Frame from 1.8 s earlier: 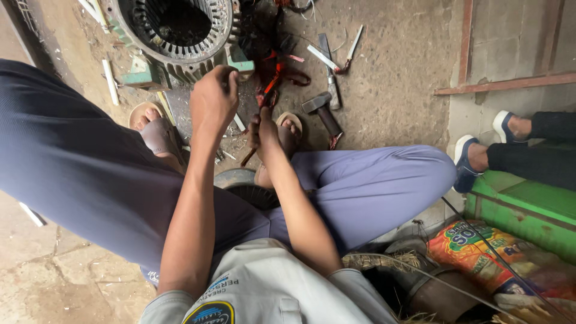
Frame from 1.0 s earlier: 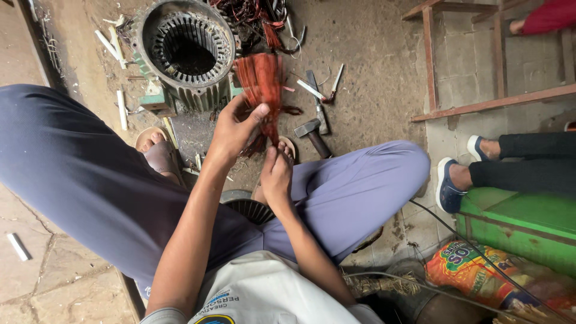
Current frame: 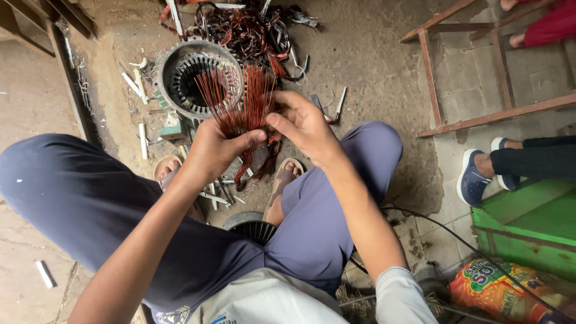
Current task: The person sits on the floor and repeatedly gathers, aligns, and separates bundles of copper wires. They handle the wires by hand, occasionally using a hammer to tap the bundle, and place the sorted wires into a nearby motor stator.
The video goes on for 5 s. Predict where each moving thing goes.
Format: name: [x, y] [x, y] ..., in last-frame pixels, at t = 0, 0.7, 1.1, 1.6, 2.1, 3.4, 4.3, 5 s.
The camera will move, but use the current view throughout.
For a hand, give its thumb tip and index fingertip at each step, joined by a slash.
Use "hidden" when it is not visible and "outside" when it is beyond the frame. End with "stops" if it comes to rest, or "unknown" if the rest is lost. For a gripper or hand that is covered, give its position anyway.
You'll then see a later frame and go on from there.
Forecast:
bundle of copper wires: [243, 112] [223, 109] [219, 109] [212, 108] stops
left hand: [262, 135]/[263, 124] [246, 125]/[243, 115] [243, 124]/[241, 116] [239, 121]/[237, 118] [245, 125]/[242, 118] [244, 125]/[245, 117] [238, 118]/[234, 112] [245, 125]/[243, 119]
right hand: [272, 121]/[268, 103] [262, 104]/[258, 99] [258, 104]/[260, 98] [265, 99]/[263, 93] [256, 108]/[255, 105] [251, 112]/[250, 91] [269, 98]/[257, 82] [263, 101]/[256, 93]

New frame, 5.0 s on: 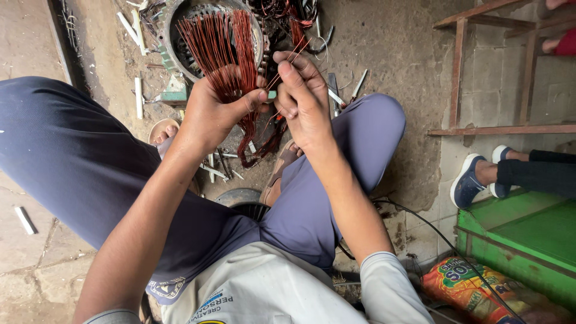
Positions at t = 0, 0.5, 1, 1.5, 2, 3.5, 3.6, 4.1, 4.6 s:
bundle of copper wires: [230, 72] [226, 67] [225, 68] [234, 70] [233, 70] [240, 66] [240, 67] [244, 70] [236, 70]
left hand: [263, 94]/[261, 87] [259, 90]/[255, 80] [261, 93]/[258, 75] [264, 93]/[261, 79] [260, 90]/[257, 84] [264, 89]/[260, 81] [264, 89]/[260, 83] [267, 93]/[265, 83] [261, 91]/[257, 84]
right hand: [287, 70]/[279, 59] [293, 63]/[280, 52] [292, 64]/[288, 56] [285, 69]/[276, 61] [296, 66]/[280, 55] [290, 73]/[278, 53] [286, 77]/[279, 54] [281, 77]/[282, 72] [275, 83]/[274, 75]

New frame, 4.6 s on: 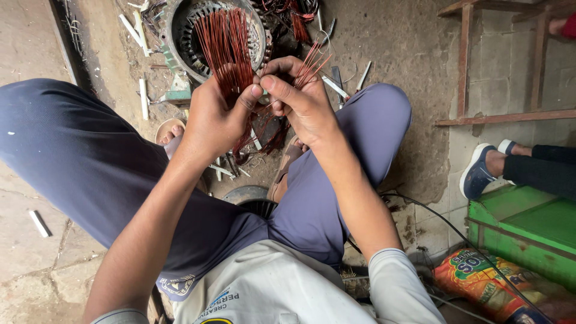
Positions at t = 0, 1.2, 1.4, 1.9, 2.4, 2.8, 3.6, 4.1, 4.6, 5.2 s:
bundle of copper wires: [232, 70] [240, 79] [235, 74] [235, 72] [238, 74] [235, 72] [231, 73] [245, 82] [237, 76] [231, 72]
left hand: [258, 90]/[254, 83] [266, 96]/[259, 90] [265, 94]/[257, 87] [262, 91]/[257, 82] [266, 94]/[261, 86] [263, 93]/[258, 85] [263, 94]/[258, 88] [269, 102]/[269, 91] [263, 93]/[260, 81] [258, 89]/[256, 81]
right hand: [271, 81]/[271, 73] [273, 77]/[274, 66] [280, 75]/[277, 69] [285, 69]/[281, 61] [278, 72]/[276, 65] [279, 76]/[274, 64] [285, 67]/[279, 60] [286, 68]/[279, 57] [305, 60]/[294, 63] [310, 56]/[291, 64]

